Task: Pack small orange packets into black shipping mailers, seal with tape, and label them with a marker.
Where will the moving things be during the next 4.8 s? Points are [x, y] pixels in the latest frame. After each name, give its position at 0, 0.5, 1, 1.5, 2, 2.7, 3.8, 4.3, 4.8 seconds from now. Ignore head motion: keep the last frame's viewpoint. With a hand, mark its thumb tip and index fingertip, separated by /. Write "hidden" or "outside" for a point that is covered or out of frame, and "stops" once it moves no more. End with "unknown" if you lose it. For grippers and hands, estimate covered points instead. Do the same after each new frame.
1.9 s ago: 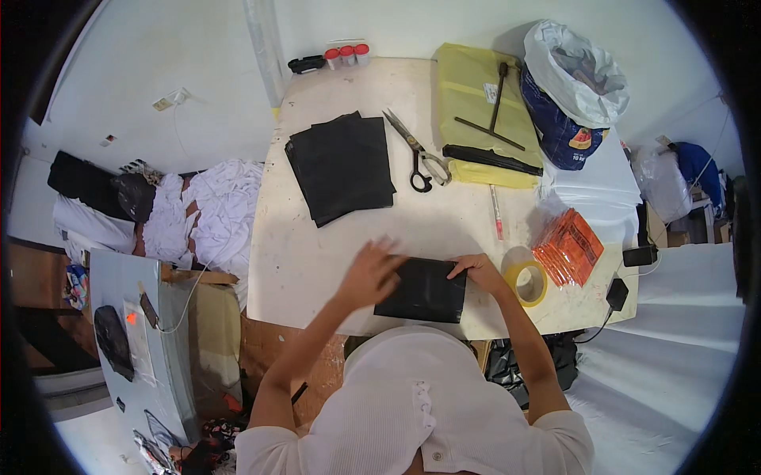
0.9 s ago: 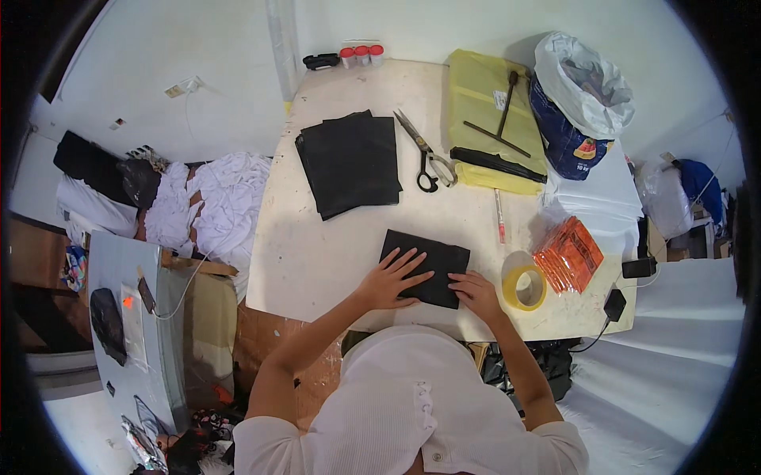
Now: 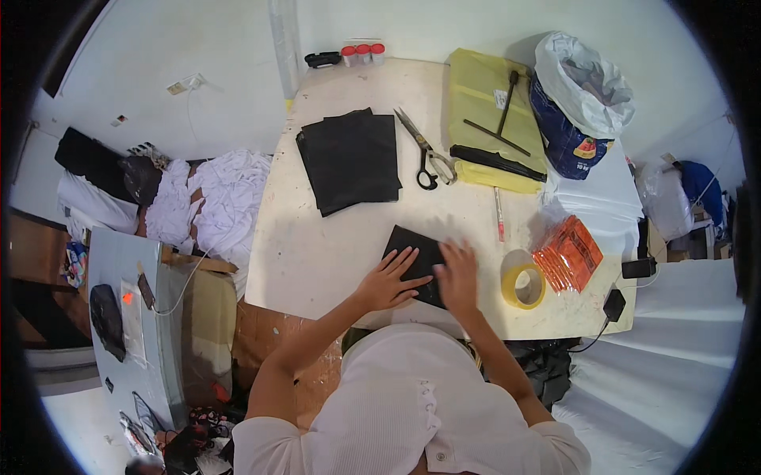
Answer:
black plastic shipping mailer: [423, 267] [427, 267] [425, 269] [425, 269] [425, 268] [421, 266] [418, 247] [412, 243] [399, 241]
T-shaped metal socket wrench: [505, 114] [505, 114] [505, 114] [505, 114] [505, 114] [505, 114] [508, 113] [426, 146] [397, 179]
left hand: [417, 295]/[427, 280] [417, 296]/[428, 281] [417, 302]/[430, 282] [423, 303]/[437, 287] [423, 304]/[439, 287] [417, 300]/[438, 283] [412, 280]/[424, 261] [408, 275]/[420, 257] [399, 271]/[409, 254]
right hand: [438, 266]/[443, 247] [426, 268]/[440, 242] [421, 260]/[418, 238] [405, 262]/[393, 249] [409, 268]/[394, 257] [433, 255]/[429, 232] [490, 132]/[503, 139] [418, 176]/[429, 181] [398, 209]/[407, 210]

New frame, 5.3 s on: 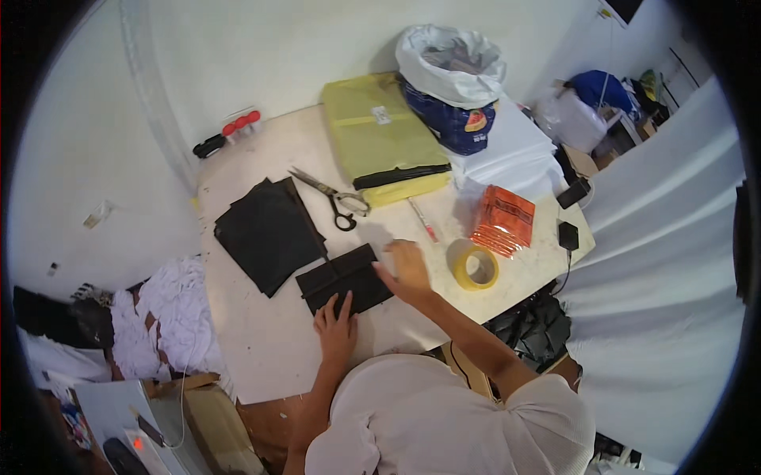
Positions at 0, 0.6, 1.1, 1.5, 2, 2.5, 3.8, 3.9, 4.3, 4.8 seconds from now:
black plastic shipping mailer: [345, 284] [333, 298] stops
roll of clear yellowish packing tape: [476, 267] [420, 286] [388, 295] [391, 307] [399, 301] [409, 285] [431, 267] [430, 268] [433, 268] [436, 272]
left hand: [354, 317]/[350, 296] [422, 328]/[398, 270] [406, 338]/[344, 244] [410, 348]/[354, 287] [408, 348]/[367, 258] [390, 336]/[380, 294] [410, 298]/[415, 283] [411, 302]/[418, 285] [413, 300]/[417, 284] [395, 301]/[394, 264]
right hand: [382, 267]/[392, 251] [423, 320]/[421, 308] [407, 329]/[397, 320] [416, 352]/[399, 323] [412, 357]/[407, 332] [428, 342]/[418, 302] [431, 322]/[432, 283] [436, 321]/[436, 281] [433, 323]/[435, 281] [445, 326]/[447, 281]

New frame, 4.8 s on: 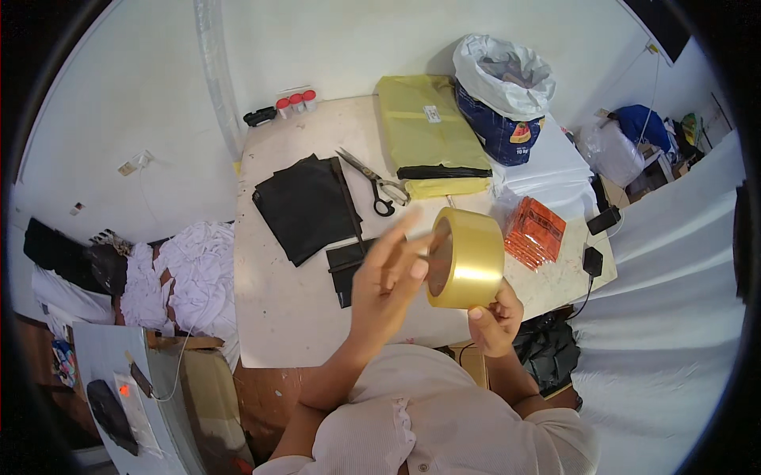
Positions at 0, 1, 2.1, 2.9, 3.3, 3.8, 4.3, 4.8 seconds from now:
roll of clear yellowish packing tape: [466, 259] [435, 280] [424, 277] [432, 273] [430, 281] [435, 286] [441, 276] [448, 269]
left hand: [430, 269]/[432, 238] [405, 307]/[400, 299] [401, 304]/[406, 294] [411, 306]/[416, 284] [407, 311]/[406, 299] [405, 306]/[404, 291] [402, 308]/[415, 289] [402, 295]/[412, 277]
right hand: [469, 310]/[477, 265] [447, 329]/[440, 286] [441, 323]/[431, 279] [447, 319]/[438, 274] [445, 327]/[435, 282] [447, 331]/[440, 286] [448, 323]/[446, 279] [449, 312]/[453, 268]

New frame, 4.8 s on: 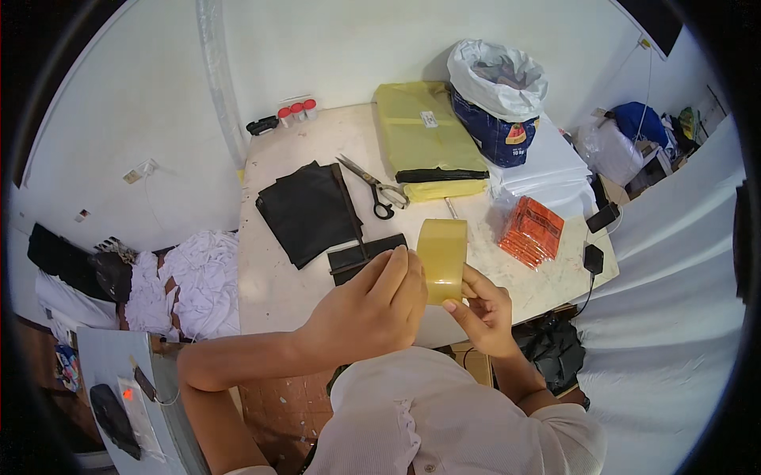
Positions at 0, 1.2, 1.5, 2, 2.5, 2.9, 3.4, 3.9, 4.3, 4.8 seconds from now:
roll of clear yellowish packing tape: [441, 261] [437, 275] [435, 273] [404, 308] [393, 315] [339, 328] [284, 289] stops
large metal scissors: [373, 184] [373, 184] [373, 184] [373, 184] [373, 184] [373, 184] [373, 184] [390, 198] [361, 234] [320, 260]
strip of clear tape: hidden hidden hidden [376, 238] [349, 233] [271, 262] [248, 255] stops
left hand: [397, 286]/[406, 268] [408, 289]/[422, 272] [404, 283]/[401, 274] [362, 202]/[364, 201] [299, 167]/[308, 173] [211, 213]/[219, 215] [217, 247]/[222, 235] [215, 234]/[215, 214] stops
right hand: [445, 305]/[448, 261] [450, 316]/[441, 269] [444, 309]/[433, 266] [424, 338]/[411, 321] [400, 342]/[389, 326] [350, 350]/[337, 335] [377, 228]/[373, 213] [400, 217]/[403, 214] [404, 262]/[396, 227] [369, 276]/[354, 246]

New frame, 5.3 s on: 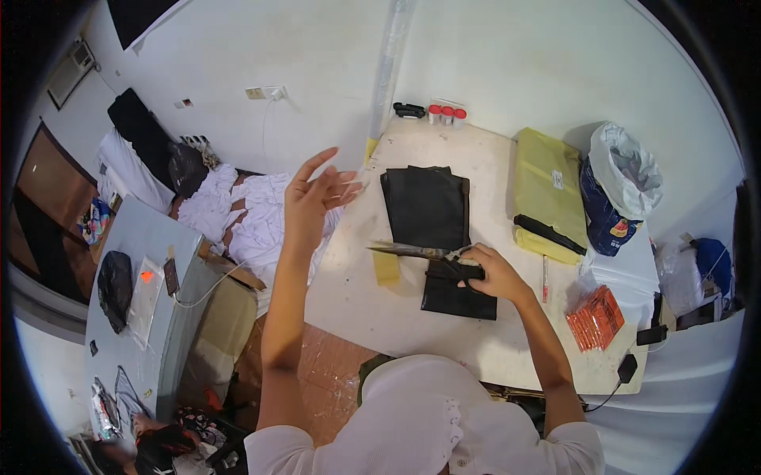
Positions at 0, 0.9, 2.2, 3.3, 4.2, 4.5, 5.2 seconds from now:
black plastic shipping mailer: [459, 293] [459, 293] [459, 293] [457, 291] [462, 292] [464, 293] [485, 313]
large metal scissors: [438, 254] [505, 232] stops
strip of clear tape: [354, 182] [447, 247] [458, 300] [458, 302] [461, 301] [462, 302] [484, 323]
left hand: [332, 172]/[337, 154] [432, 210]/[466, 213] [427, 290]/[423, 273] [429, 304]/[437, 288] [419, 299]/[416, 286] [431, 299]/[419, 293] [456, 283]/[455, 277]
right hand: [467, 282]/[465, 259] [482, 251]/[468, 253] [495, 306]/[504, 297] [484, 312]/[492, 297] [503, 335]/[500, 327] [480, 314]/[479, 303] [493, 335]/[495, 327]

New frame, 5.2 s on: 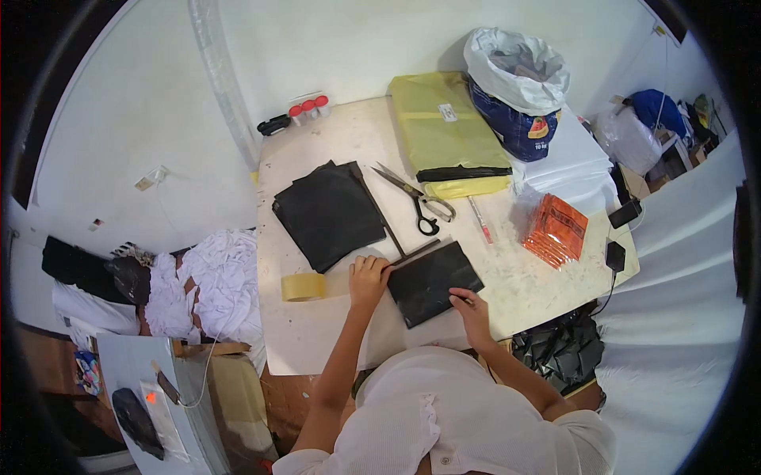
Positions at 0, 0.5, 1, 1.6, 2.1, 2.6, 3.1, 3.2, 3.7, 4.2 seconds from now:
black plastic shipping mailer: [434, 283] [424, 290] [414, 302] [416, 303] [418, 303] [421, 316] [423, 320] stops
strip of clear tape: [439, 292] [438, 290] [429, 300] [428, 301] [432, 303] [437, 321] stops
left hand: [392, 268]/[386, 263] [410, 276]/[412, 275] [397, 286]/[401, 291] [394, 289]/[396, 293] [393, 286]/[395, 292] [385, 302]/[396, 293] [385, 307]/[397, 306] [379, 294]/[390, 302] [397, 309]/[394, 317] [397, 308]/[396, 315]
right hand: [453, 300]/[452, 291] [444, 286]/[442, 271] [434, 289]/[428, 287] [432, 284]/[428, 287] [440, 280]/[436, 282] [456, 289]/[436, 286] [454, 297]/[443, 299] [455, 297]/[445, 299] [455, 295]/[446, 296] [460, 283]/[461, 287]

